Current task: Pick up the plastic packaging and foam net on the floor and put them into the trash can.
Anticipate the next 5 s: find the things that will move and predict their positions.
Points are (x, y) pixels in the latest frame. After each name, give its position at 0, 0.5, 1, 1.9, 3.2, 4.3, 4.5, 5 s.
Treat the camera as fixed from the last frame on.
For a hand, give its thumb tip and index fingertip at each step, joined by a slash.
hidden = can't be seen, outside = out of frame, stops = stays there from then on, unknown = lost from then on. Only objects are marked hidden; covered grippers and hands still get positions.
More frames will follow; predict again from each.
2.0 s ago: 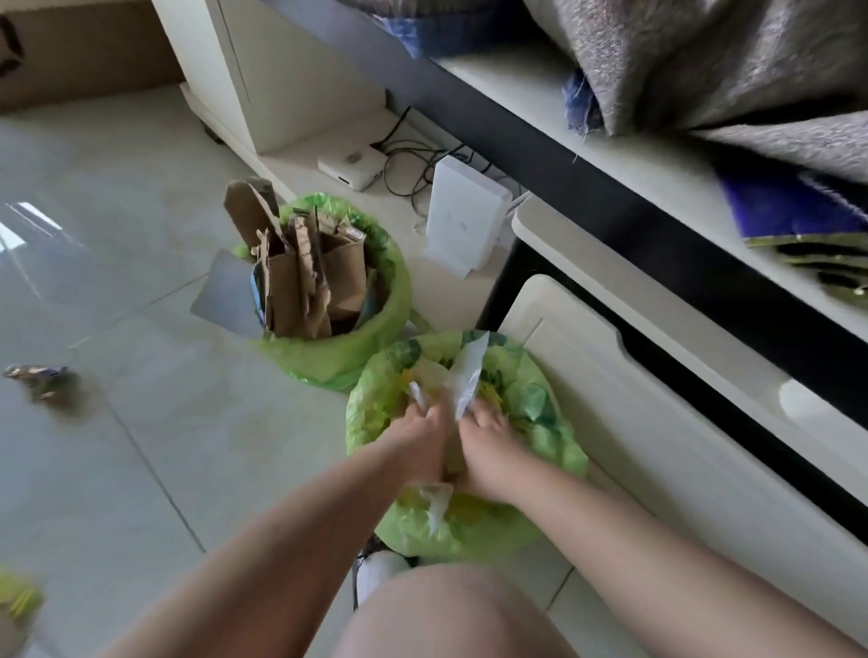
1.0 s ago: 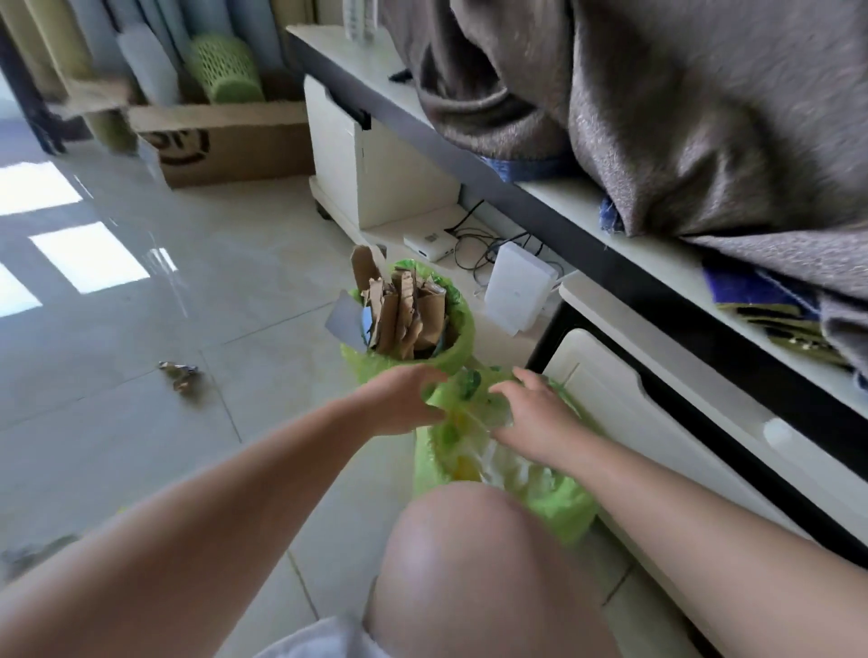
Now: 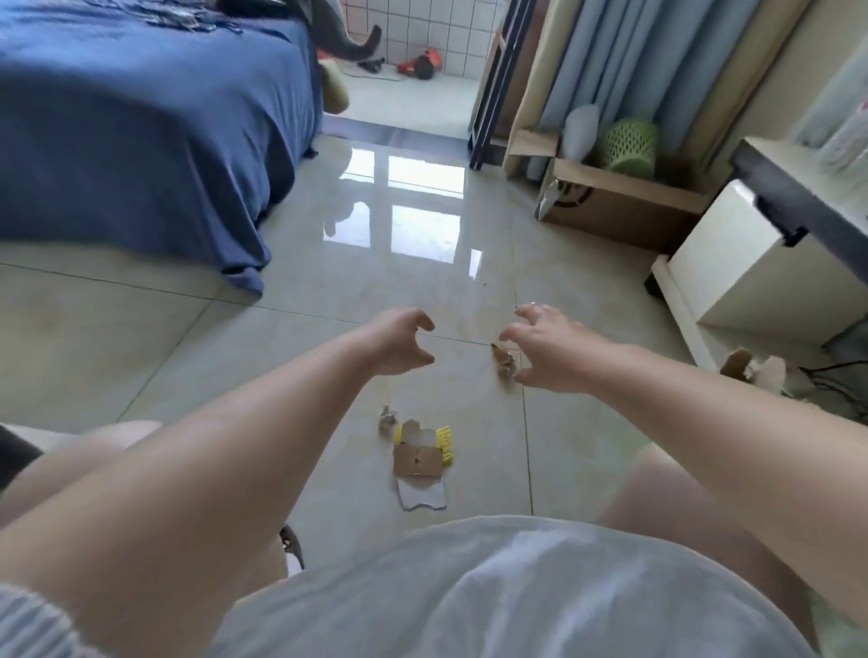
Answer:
brown cardboard piece: (418, 460) (418, 460) (429, 467) (393, 433) (606, 327) (741, 384) (741, 391) (733, 393)
white torn card: (422, 488) (422, 488) (422, 488) (420, 465) (747, 325) (770, 395) (772, 394) (743, 402)
left hand: (433, 354)/(429, 323) (415, 418)/(417, 398) (411, 454)/(418, 442) (385, 434)/(379, 436) (598, 330)/(604, 324) (725, 397)/(742, 380) (729, 401)/(742, 385) (724, 410)/(728, 414)
right hand: (511, 372)/(498, 329) (463, 441)/(460, 412) (434, 491)/(450, 471) (437, 469)/(440, 468) (778, 323)/(759, 317) (783, 396)/(756, 379) (778, 381)/(763, 396) (751, 424)/(747, 410)

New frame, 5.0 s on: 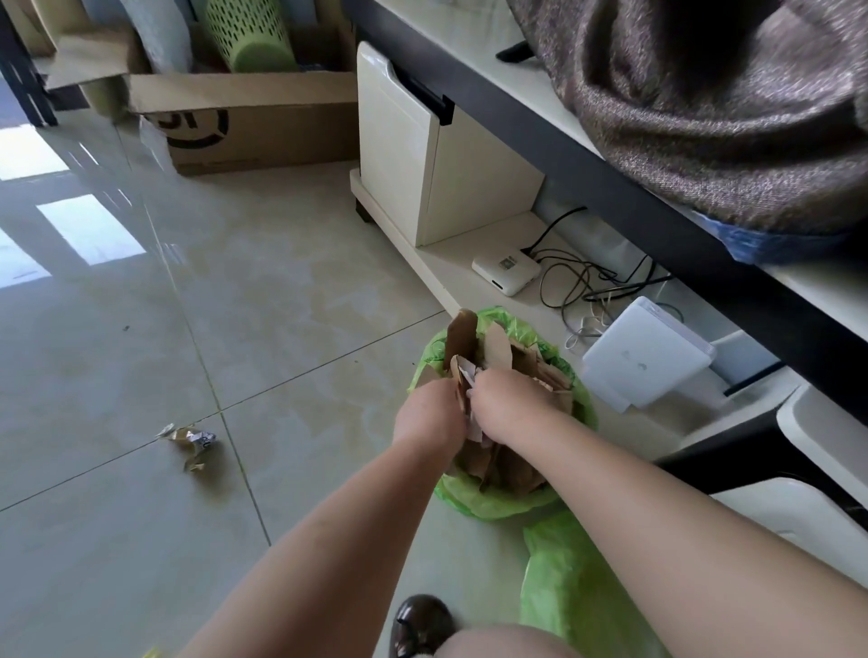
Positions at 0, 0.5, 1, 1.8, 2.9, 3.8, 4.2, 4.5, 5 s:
brown cardboard piece: (457, 377) (448, 400) stops
white torn card: (469, 387) (460, 429) (463, 419) stops
yellow foam net: outside outside outside outside (231, 481) (271, 430) (311, 475) (421, 546) outside
small crumpled foil ball: outside outside outside outside (116, 519) (178, 450) (176, 470) (253, 532) outside
crumpled brown wrapper: (190, 442) (190, 442) (190, 442) (190, 442) (190, 442) (186, 424) (215, 459) (300, 539) outside
left hand: (455, 411)/(464, 404) (405, 423)/(392, 375) outside outside (99, 520)/(109, 503) (176, 448)/(166, 418) (183, 484)/(187, 457) (236, 559)/(247, 516) outside
right hand: (487, 419)/(480, 389) (449, 400)/(483, 328) outside/(41, 564) outside (193, 494)/(196, 477) (240, 434)/(238, 437) (275, 507)/(273, 494) (391, 622)/(387, 599) outside

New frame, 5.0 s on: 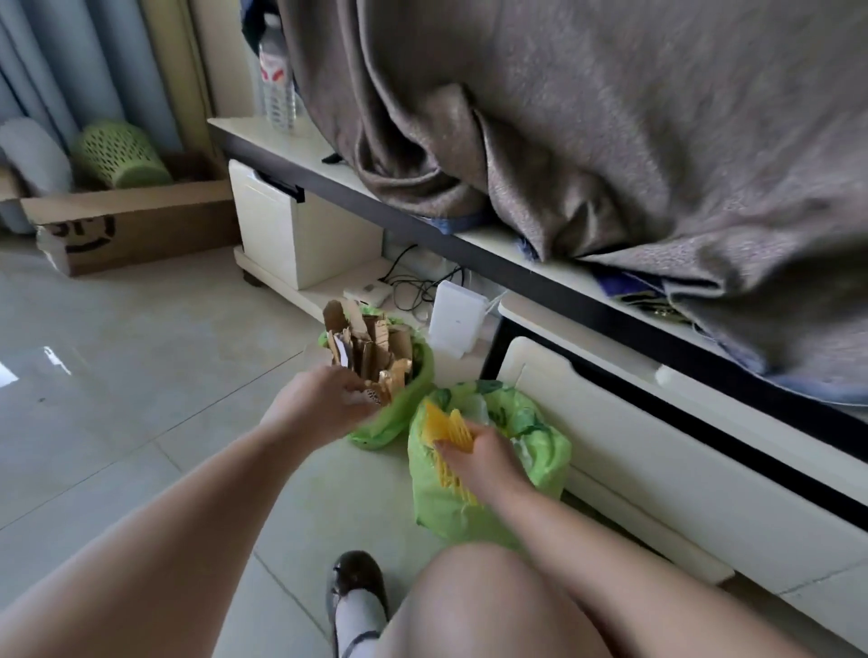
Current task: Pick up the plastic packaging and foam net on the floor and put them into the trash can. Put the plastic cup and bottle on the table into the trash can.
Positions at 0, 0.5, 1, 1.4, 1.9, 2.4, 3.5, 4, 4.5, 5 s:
clear plastic packaging: (475, 411) (475, 411) (475, 411) (475, 411) (493, 472) (478, 488) hidden hidden hidden hidden
yellow foam net: (448, 441) (485, 429) (509, 414) (509, 428) (494, 433) (481, 454) hidden (509, 448) stops
small crumpled foil ball: (369, 395) (411, 398) (469, 401) hidden hidden hidden hidden hidden hidden hidden
crumpled brown wrapper: (393, 380) (435, 395) (486, 397) (487, 414) (479, 428) (466, 444) hidden hidden hidden hidden
left hand: (376, 404)/(357, 411) (415, 406)/(407, 406) (480, 412)/(466, 406) (479, 459)/(487, 419) (487, 468)/(484, 438) (475, 487)/(471, 459) (670, 451)/(646, 437) outside outside outside
right hand: (436, 440)/(436, 433) (476, 419)/(482, 429) (491, 411)/(507, 409) (512, 455)/(513, 414) (501, 460)/(487, 444) (484, 489)/(473, 467) (704, 492)/(700, 473) outside outside outside

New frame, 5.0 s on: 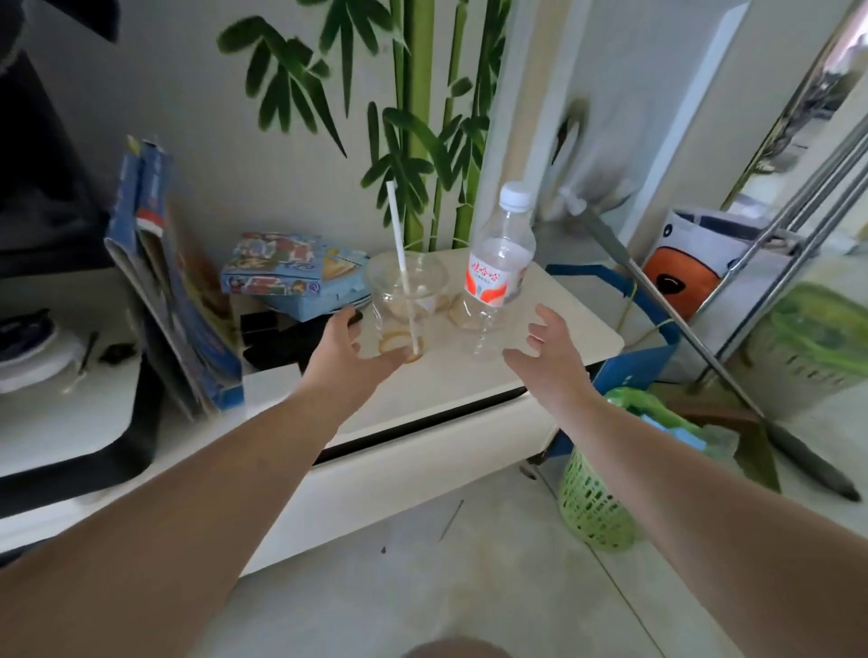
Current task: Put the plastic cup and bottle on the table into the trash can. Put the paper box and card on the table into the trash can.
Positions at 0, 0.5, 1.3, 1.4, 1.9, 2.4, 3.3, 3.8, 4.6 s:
clear plastic cup with straw: (406, 305) (403, 303) outside outside hidden outside outside outside outside
plastic bottle with red label: (495, 271) (493, 266) outside hidden hidden outside outside outside outside
left hand: (412, 342)/(349, 301) (438, 322)/(368, 276) outside outside unknown
right hand: (503, 348)/(536, 302) (468, 314)/(504, 264) outside unknown

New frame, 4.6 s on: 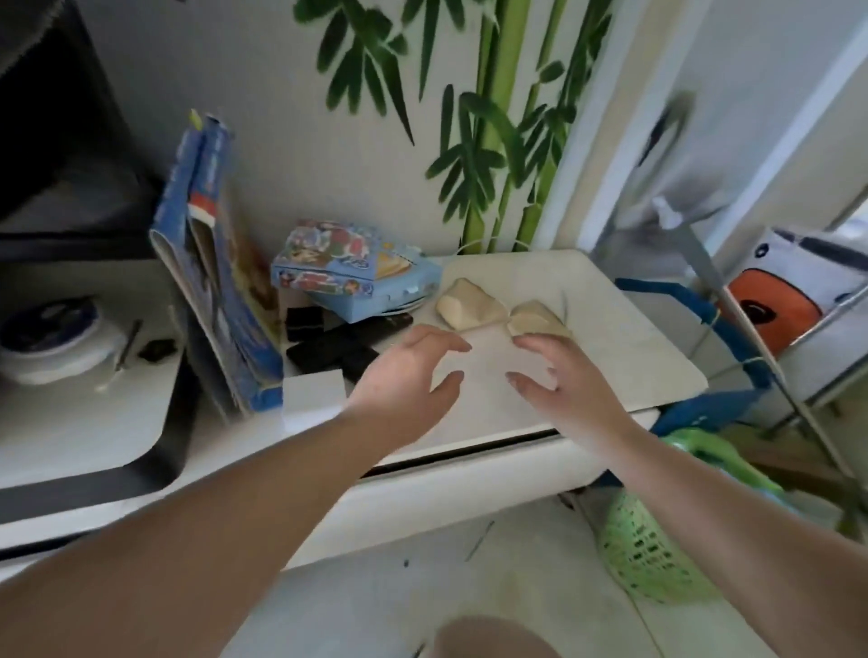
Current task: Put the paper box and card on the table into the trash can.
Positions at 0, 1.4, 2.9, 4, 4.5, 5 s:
flattened brown paper box: (468, 305) (214, 448) hidden hidden hidden hidden
folded brown paper box: (537, 322) (332, 447) hidden hidden hidden hidden
left hand: (460, 367)/(472, 339) (210, 488)/(223, 472) unknown
right hand: (505, 371)/(509, 335) (329, 534)/(325, 421) unknown

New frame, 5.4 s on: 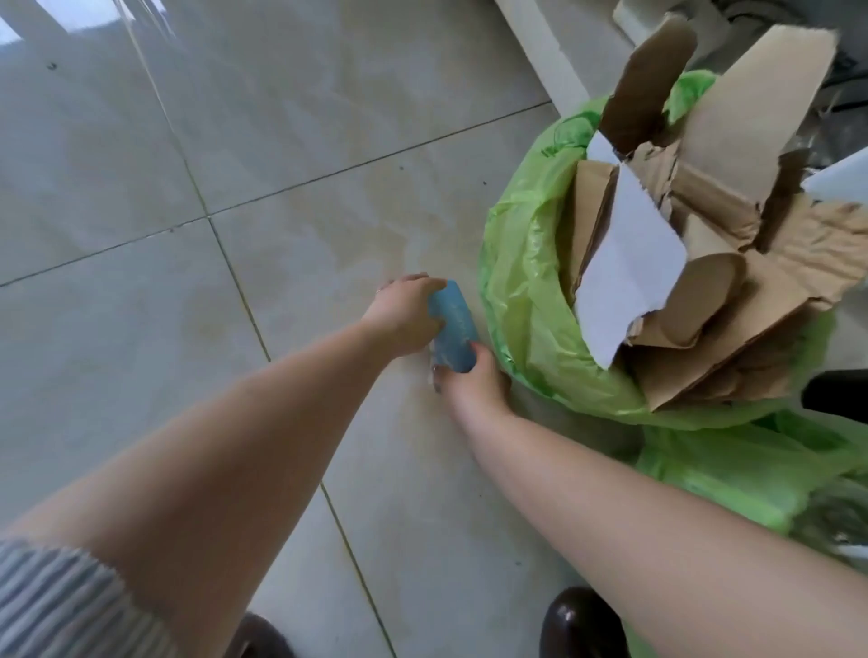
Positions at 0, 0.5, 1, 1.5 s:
blue card: (453, 326) (423, 304) outside outside
left hand: (439, 317)/(437, 273) (391, 292)/(388, 249) outside (733, 268)/(671, 113)

